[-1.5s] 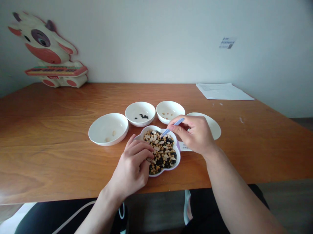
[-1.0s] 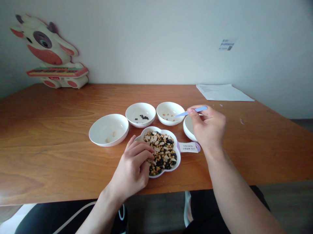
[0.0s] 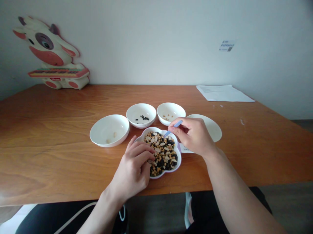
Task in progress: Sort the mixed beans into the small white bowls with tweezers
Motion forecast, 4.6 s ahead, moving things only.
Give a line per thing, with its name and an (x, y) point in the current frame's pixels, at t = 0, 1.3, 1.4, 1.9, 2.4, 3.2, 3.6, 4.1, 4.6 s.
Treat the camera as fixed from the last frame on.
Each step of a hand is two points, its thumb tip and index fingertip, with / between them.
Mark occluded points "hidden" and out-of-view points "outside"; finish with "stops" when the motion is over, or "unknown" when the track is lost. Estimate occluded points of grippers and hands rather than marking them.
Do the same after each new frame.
light blue tweezers: (173, 128) (175, 127) (178, 123) (190, 113) (189, 113) (173, 128) (170, 130) (171, 129) (174, 128)
right hand: (170, 128)/(170, 131) (171, 126)/(172, 129) (175, 122)/(175, 124) (188, 110)/(186, 111) (187, 111)/(185, 112) (170, 127)/(170, 130) (169, 129)/(167, 133) (169, 128)/(168, 132) (170, 128)/(170, 130)

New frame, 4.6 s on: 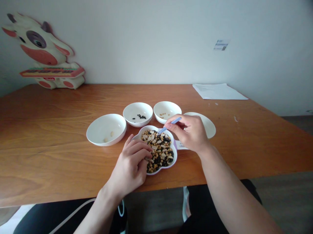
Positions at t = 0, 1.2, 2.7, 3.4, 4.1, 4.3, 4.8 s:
light blue tweezers: (170, 125) (182, 112) (163, 134) (168, 135) (164, 133) (163, 134) (162, 135)
right hand: (165, 125)/(166, 128) (180, 110)/(179, 112) (159, 136)/(159, 136) (164, 135)/(165, 138) (160, 133)/(160, 136) (159, 134)/(159, 137) (158, 135)/(159, 137)

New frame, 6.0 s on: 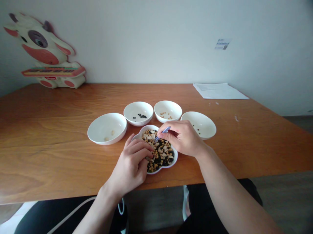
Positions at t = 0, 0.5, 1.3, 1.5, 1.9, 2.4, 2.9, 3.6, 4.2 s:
light blue tweezers: (162, 133) (164, 132) (187, 110) (187, 111) (185, 111) (175, 119) (167, 127) (167, 128) (169, 125)
right hand: (159, 135)/(159, 137) (161, 132)/(160, 136) (185, 107)/(184, 109) (185, 108)/(184, 109) (184, 108)/(182, 110) (172, 119)/(172, 121) (164, 127)/(164, 129) (164, 128)/(164, 132) (166, 123)/(166, 126)

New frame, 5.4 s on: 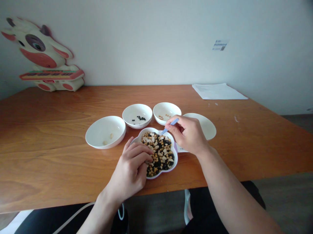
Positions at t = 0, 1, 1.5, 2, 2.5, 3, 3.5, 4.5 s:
light blue tweezers: (170, 127) (169, 128) (169, 127) (169, 128) (169, 128) (184, 113) (181, 114) (169, 130)
right hand: (168, 125)/(168, 129) (166, 126)/(166, 130) (166, 125)/(166, 129) (166, 127)/(167, 132) (166, 126)/(166, 130) (182, 111)/(180, 113) (179, 112)/(177, 114) (166, 130)/(166, 133)

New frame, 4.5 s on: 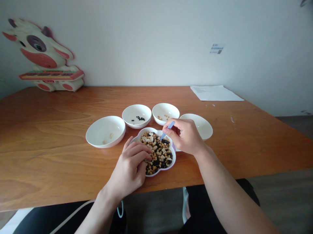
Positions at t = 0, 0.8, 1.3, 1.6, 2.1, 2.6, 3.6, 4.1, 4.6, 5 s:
light blue tweezers: (167, 130) (166, 132) (168, 128) (184, 113) (182, 114) (182, 114) (168, 130) (168, 130) (167, 132) (166, 134)
right hand: (164, 129)/(164, 133) (164, 131)/(164, 135) (166, 127)/(166, 131) (182, 111)/(180, 113) (180, 111)/(179, 113) (181, 112)/(180, 114) (165, 128)/(166, 132) (166, 128)/(166, 133) (164, 131)/(165, 136) (162, 133)/(163, 137)

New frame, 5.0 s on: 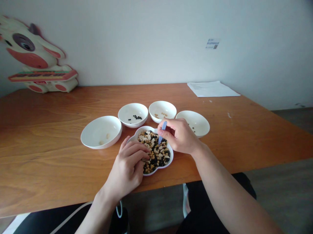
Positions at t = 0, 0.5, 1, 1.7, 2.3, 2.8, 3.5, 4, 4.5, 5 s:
light blue tweezers: (162, 132) (162, 131) (163, 130) (161, 133) (163, 130) (166, 126) (180, 110) (174, 119) (162, 129) (164, 129)
right hand: (158, 131)/(160, 135) (159, 129)/(160, 134) (160, 128)/(161, 133) (156, 131)/(159, 136) (159, 129)/(160, 135) (162, 123)/(163, 127) (179, 108)/(177, 110) (172, 116)/(171, 120) (158, 129)/(159, 133) (161, 127)/(162, 132)

